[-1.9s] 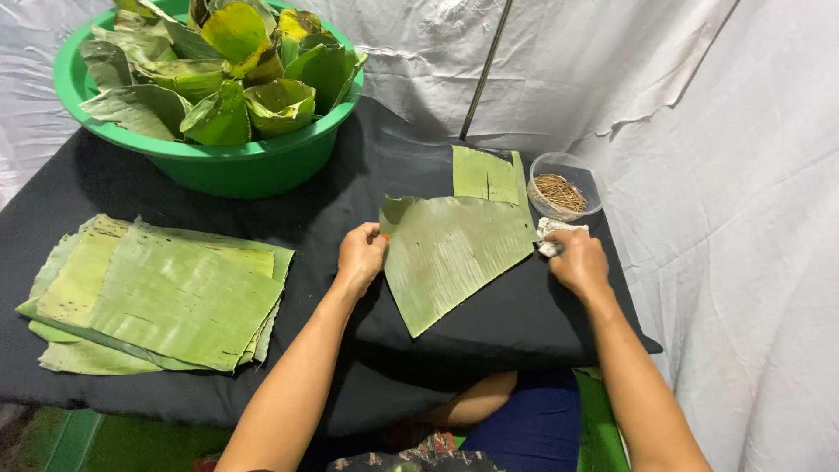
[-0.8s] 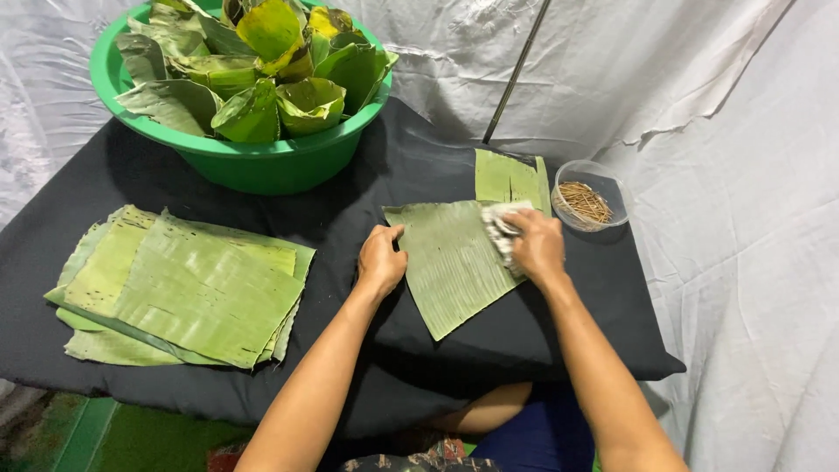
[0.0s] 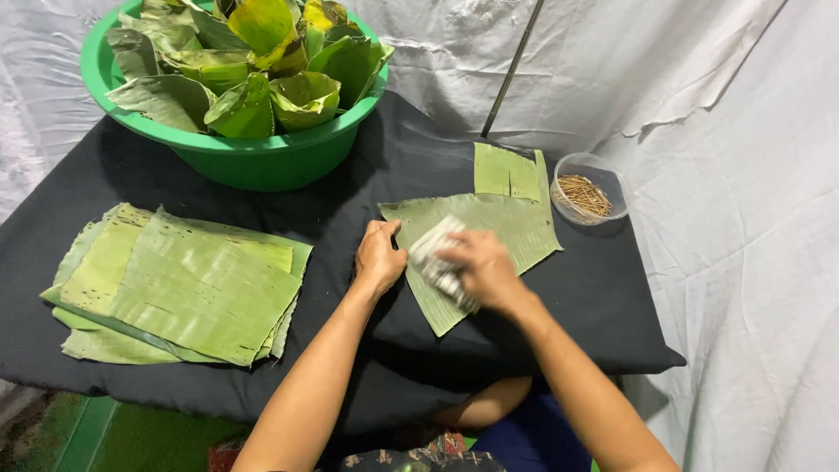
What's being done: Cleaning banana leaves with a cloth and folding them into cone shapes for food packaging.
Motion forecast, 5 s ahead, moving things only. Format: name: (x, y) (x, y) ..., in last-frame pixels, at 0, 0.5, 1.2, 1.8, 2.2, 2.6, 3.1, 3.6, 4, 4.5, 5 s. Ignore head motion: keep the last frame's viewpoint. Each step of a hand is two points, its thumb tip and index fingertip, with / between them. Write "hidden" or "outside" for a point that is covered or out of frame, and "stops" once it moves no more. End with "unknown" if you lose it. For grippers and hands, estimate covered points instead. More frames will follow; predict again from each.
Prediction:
white checked cloth: (443, 262) (508, 250) (523, 242) (486, 222) (430, 241) (512, 228) (435, 216) (430, 257) (507, 250) (451, 278) (448, 250)
right hand: (468, 266)/(437, 256) (526, 262)/(500, 244) (542, 248)/(517, 232) (482, 243)/(471, 218) (443, 262)/(421, 242) (522, 247)/(503, 226) (454, 234)/(430, 218) (450, 281)/(424, 262) (522, 270)/(496, 250) (469, 303)/(446, 287) (466, 271)/(447, 257)

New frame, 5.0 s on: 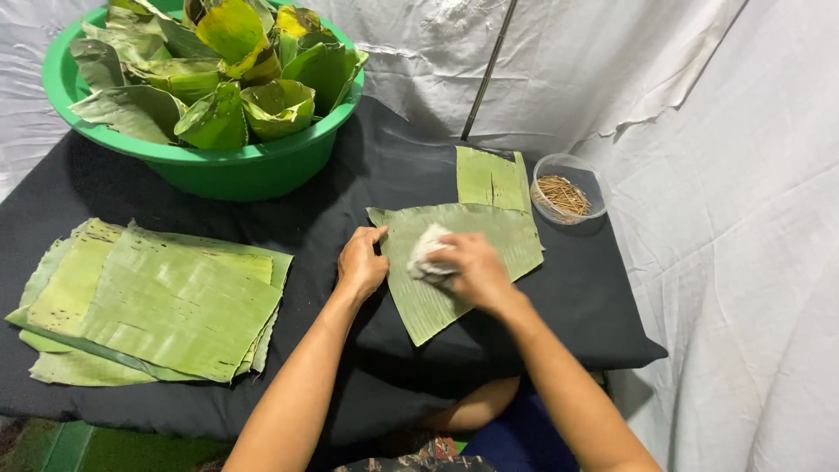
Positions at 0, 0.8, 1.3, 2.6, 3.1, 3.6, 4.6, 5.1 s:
tapered banana leaf piece: (450, 261) (448, 263) (447, 263) (447, 264) (445, 264) (463, 259) (469, 260) (462, 256)
white checked cloth: (433, 254) (414, 227) (460, 225) (497, 253) (481, 261) (481, 261) (423, 225) (501, 234)
left hand: (381, 261)/(386, 230) (381, 262)/(386, 231) (381, 262)/(387, 232) (382, 261)/(387, 230) (383, 261)/(387, 231) (407, 241)/(412, 213) (429, 250)/(444, 233) (503, 260)/(526, 248)
right hand: (451, 275)/(431, 263) (435, 242)/(408, 231) (483, 242)/(458, 225) (519, 269)/(491, 249) (528, 246)/(535, 224) (543, 279)/(540, 264) (549, 284)/(560, 249) (548, 284)/(561, 250)

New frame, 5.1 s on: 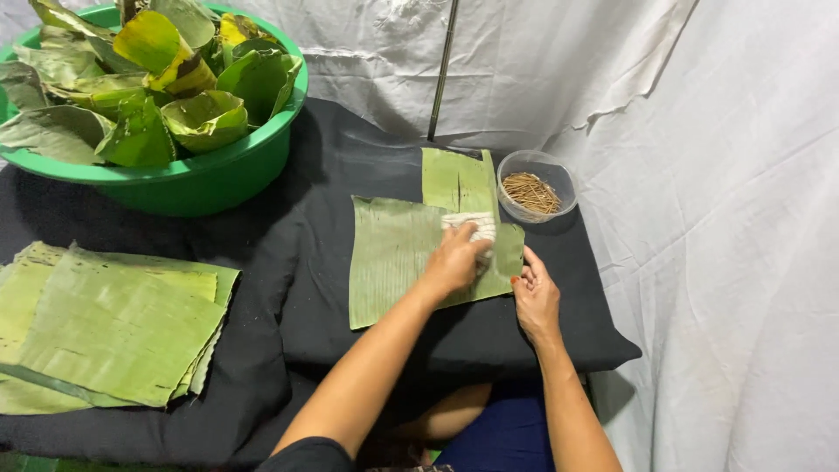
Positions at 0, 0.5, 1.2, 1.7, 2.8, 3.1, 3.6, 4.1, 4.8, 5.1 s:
white checked cloth: (468, 233) (454, 232) (416, 222) (415, 229) (371, 254) (473, 257) (448, 230) (401, 215) (427, 234) (370, 231)
left hand: (468, 260)/(490, 247) (463, 236)/(464, 219) (420, 248)/(430, 236) (424, 256)/(430, 245) (379, 281)/(385, 268) (473, 289)/(487, 278) (451, 257)/(459, 243) (408, 243)/(412, 237) (432, 265)/(436, 259) (381, 259)/(389, 250)

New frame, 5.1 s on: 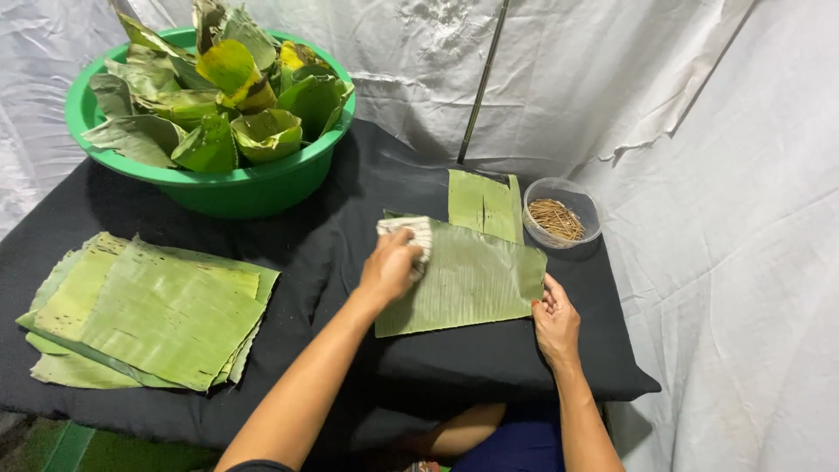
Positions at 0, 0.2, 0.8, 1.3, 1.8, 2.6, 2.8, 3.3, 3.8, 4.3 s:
tapered banana leaf piece: (455, 275) (453, 272) (455, 274) (453, 272) (454, 273) (453, 274) (455, 268) (453, 274) (452, 287) (460, 297)
white checked cloth: (405, 243) (473, 269) (395, 258) (471, 282) (440, 260) (453, 276) (539, 276) (585, 311) (585, 311) (573, 294)
left hand: (410, 270)/(419, 262) (471, 293)/(482, 290) (395, 288)/(409, 274) (465, 316)/(478, 306) (435, 296)/(457, 278) (392, 300)/(376, 261) (390, 295)/(387, 282) (379, 267)/(392, 256) (375, 269)/(383, 260) (381, 281)/(387, 260)
right hand: (534, 305)/(543, 273) (534, 304)/(545, 272) (535, 304)/(546, 272) (534, 302)/(546, 272) (534, 305)/(548, 270) (438, 309)/(434, 281) (532, 302)/(525, 283) (527, 293)/(538, 261) (562, 273)/(562, 258) (573, 299)/(568, 280)

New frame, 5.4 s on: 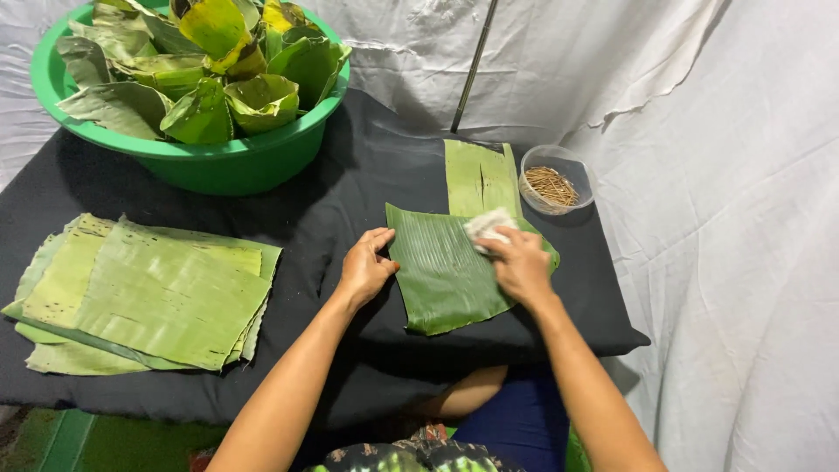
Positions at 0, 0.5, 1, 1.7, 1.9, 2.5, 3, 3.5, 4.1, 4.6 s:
white checked cloth: (492, 232) (430, 264) (464, 276) (477, 244) (440, 233) (443, 220) (525, 235) (478, 277) (440, 248) (447, 228)
right hand: (498, 257)/(480, 242) (444, 286)/(421, 287) (486, 296)/(462, 303) (501, 267)/(475, 263) (454, 257)/(430, 253) (460, 244)/(434, 237) (535, 257)/(513, 245) (496, 301)/(475, 305) (455, 271)/(435, 271) (466, 249)/(445, 245)

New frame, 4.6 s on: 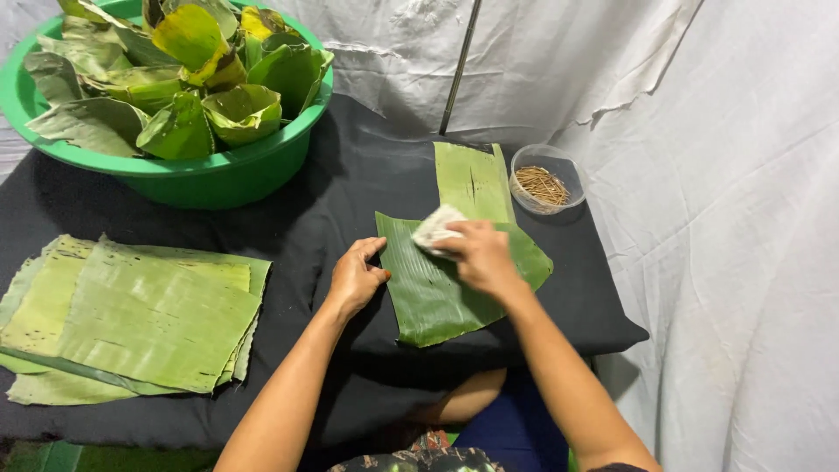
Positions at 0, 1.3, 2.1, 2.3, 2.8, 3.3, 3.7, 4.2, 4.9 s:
white checked cloth: (440, 232) (469, 278) (469, 251) (471, 267) (481, 270) (509, 251) (427, 236) (508, 254) (514, 275)
left hand: (389, 278)/(386, 242) (389, 277)/(386, 241) (390, 279)/(389, 242) (393, 278)/(390, 242) (406, 274)/(410, 244) (522, 293)/(531, 257) (434, 256)/(449, 250) (508, 272)/(524, 269) (513, 293)/(530, 286)
right hand: (460, 253)/(439, 250) (499, 304)/(469, 302) (469, 282)/(461, 262) (480, 277)/(468, 262) (537, 255)/(539, 229) (549, 258)/(544, 235) stops

